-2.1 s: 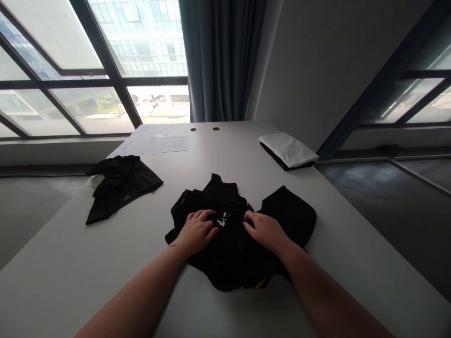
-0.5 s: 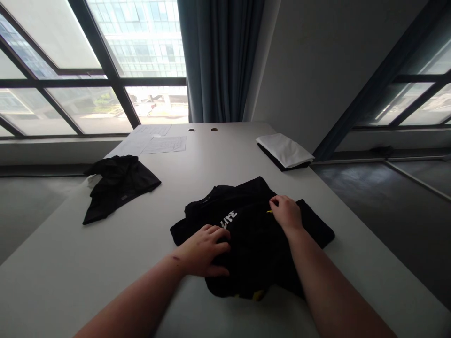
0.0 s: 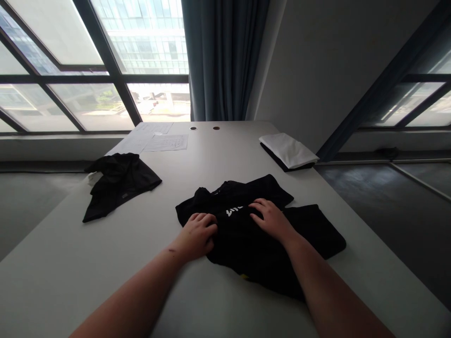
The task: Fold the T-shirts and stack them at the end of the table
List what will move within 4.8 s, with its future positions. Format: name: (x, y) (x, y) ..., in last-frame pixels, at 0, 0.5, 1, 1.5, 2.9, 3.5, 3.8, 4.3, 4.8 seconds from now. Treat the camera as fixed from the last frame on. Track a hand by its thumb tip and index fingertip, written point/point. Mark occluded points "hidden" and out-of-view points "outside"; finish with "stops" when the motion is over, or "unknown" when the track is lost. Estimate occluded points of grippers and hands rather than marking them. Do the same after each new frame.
black T-shirt with white LIFE print: (250, 237) (236, 237) (232, 253) (229, 251) stops
left hand: (210, 240)/(215, 236) (169, 202)/(170, 199) (212, 225)/(213, 211) (211, 227)/(218, 216) (202, 213)/(203, 207) (175, 196)/(174, 188) (179, 200)/(178, 191) (176, 200)/(173, 189) (196, 207)/(198, 201)
right hand: (252, 213)/(248, 206) (258, 220)/(258, 211) (248, 230)/(245, 230) (259, 211)/(256, 200) (247, 220)/(244, 219) stops

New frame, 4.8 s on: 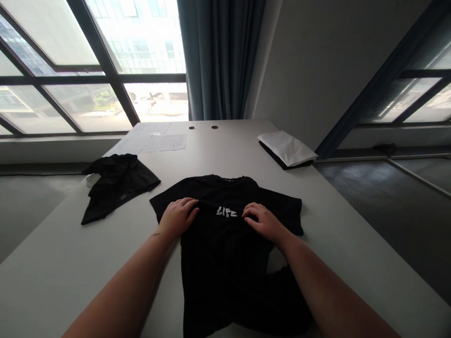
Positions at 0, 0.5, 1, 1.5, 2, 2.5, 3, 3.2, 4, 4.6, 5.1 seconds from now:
black T-shirt with white LIFE print: (228, 250) (228, 250) (231, 242) (231, 225) (229, 220) (227, 223) (225, 239) (225, 245) (223, 261) (225, 262) (225, 249)
left hand: (196, 208)/(197, 202) (199, 215)/(202, 204) (202, 205)/(199, 192) (203, 191)/(199, 181) (199, 188)/(199, 180) (199, 275)/(205, 260) (165, 305)/(172, 304) (145, 321)/(151, 319) (182, 285)/(192, 272) (190, 263)/(197, 242) (204, 200)/(202, 188)
right hand: (246, 219)/(243, 220) (245, 224)/(238, 210) (238, 203)/(235, 190) (233, 181)/(231, 172) (237, 173)/(235, 168) (292, 254)/(286, 248) (311, 295)/(304, 281) (325, 312)/(318, 294) outside/(296, 330) outside (262, 198)/(266, 190)

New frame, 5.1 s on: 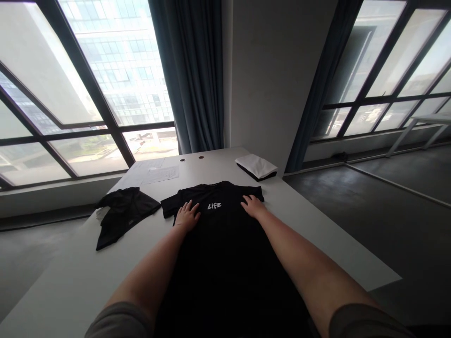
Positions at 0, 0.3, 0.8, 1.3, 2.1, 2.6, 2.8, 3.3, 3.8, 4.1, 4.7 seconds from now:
black T-shirt with white LIFE print: (222, 252) (220, 246) (220, 240) (221, 238) (221, 237) (220, 235) (220, 235) (221, 236) (219, 236) (218, 236) (215, 236)
left hand: (200, 213)/(197, 205) (190, 204)/(184, 200) (211, 191)/(209, 186) (211, 187)/(209, 182) (210, 184)/(209, 179) (208, 184)/(209, 181) (207, 184)/(208, 182) (207, 184)/(205, 180) (205, 187)/(204, 181) (202, 186)/(201, 181) (179, 199)/(177, 194)
right hand: (243, 204)/(245, 198) (254, 197)/(256, 193) (218, 190)/(220, 184) (218, 186)/(218, 181) stops

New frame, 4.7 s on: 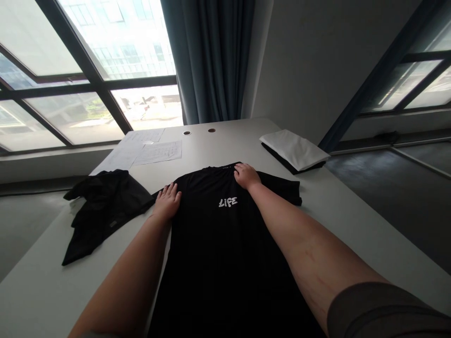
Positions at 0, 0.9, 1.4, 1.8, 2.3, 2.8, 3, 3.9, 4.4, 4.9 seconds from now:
left hand: (179, 193)/(176, 183) (206, 200)/(204, 188) (203, 198)/(202, 187) unknown
right hand: (235, 171)/(233, 167) (238, 172)/(238, 172) (268, 188)/(270, 179) (273, 183)/(278, 175) (300, 191)/(304, 187) (300, 188)/(304, 177) (295, 195)/(291, 191) (249, 220)/(243, 198) (249, 205)/(249, 192) (248, 180)/(256, 170)

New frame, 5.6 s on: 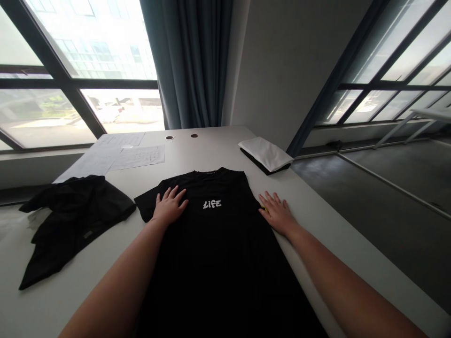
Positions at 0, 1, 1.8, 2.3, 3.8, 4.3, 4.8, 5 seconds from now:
black T-shirt with white LIFE print: (215, 249) (217, 260) (218, 272) (218, 276) hidden (216, 261) stops
right hand: (261, 210)/(259, 197) (263, 207)/(265, 199) (273, 260)/(263, 238) (287, 295)/(274, 265) (290, 245)/(282, 238) (291, 245)/(283, 240) stops

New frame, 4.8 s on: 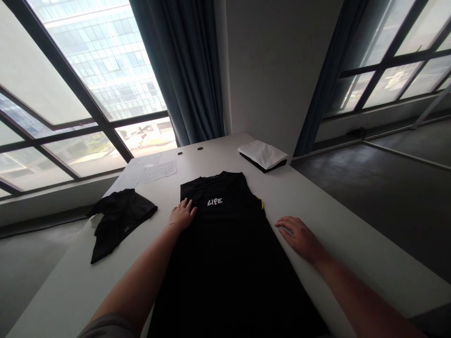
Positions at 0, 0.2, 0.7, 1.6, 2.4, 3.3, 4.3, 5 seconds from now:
left hand: (196, 208)/(192, 201) (200, 200)/(195, 195) (204, 196)/(199, 189) (195, 208)/(192, 207) (196, 202)/(194, 198) (194, 186)/(186, 183) (173, 255)/(173, 238) (175, 276)/(176, 271)
right hand: (280, 228)/(275, 226) (279, 229)/(274, 226) (276, 227)/(271, 223) (275, 223)/(269, 221) (275, 223)/(270, 222) (274, 224)/(268, 220) (269, 234)/(260, 223) (266, 253)/(257, 245)

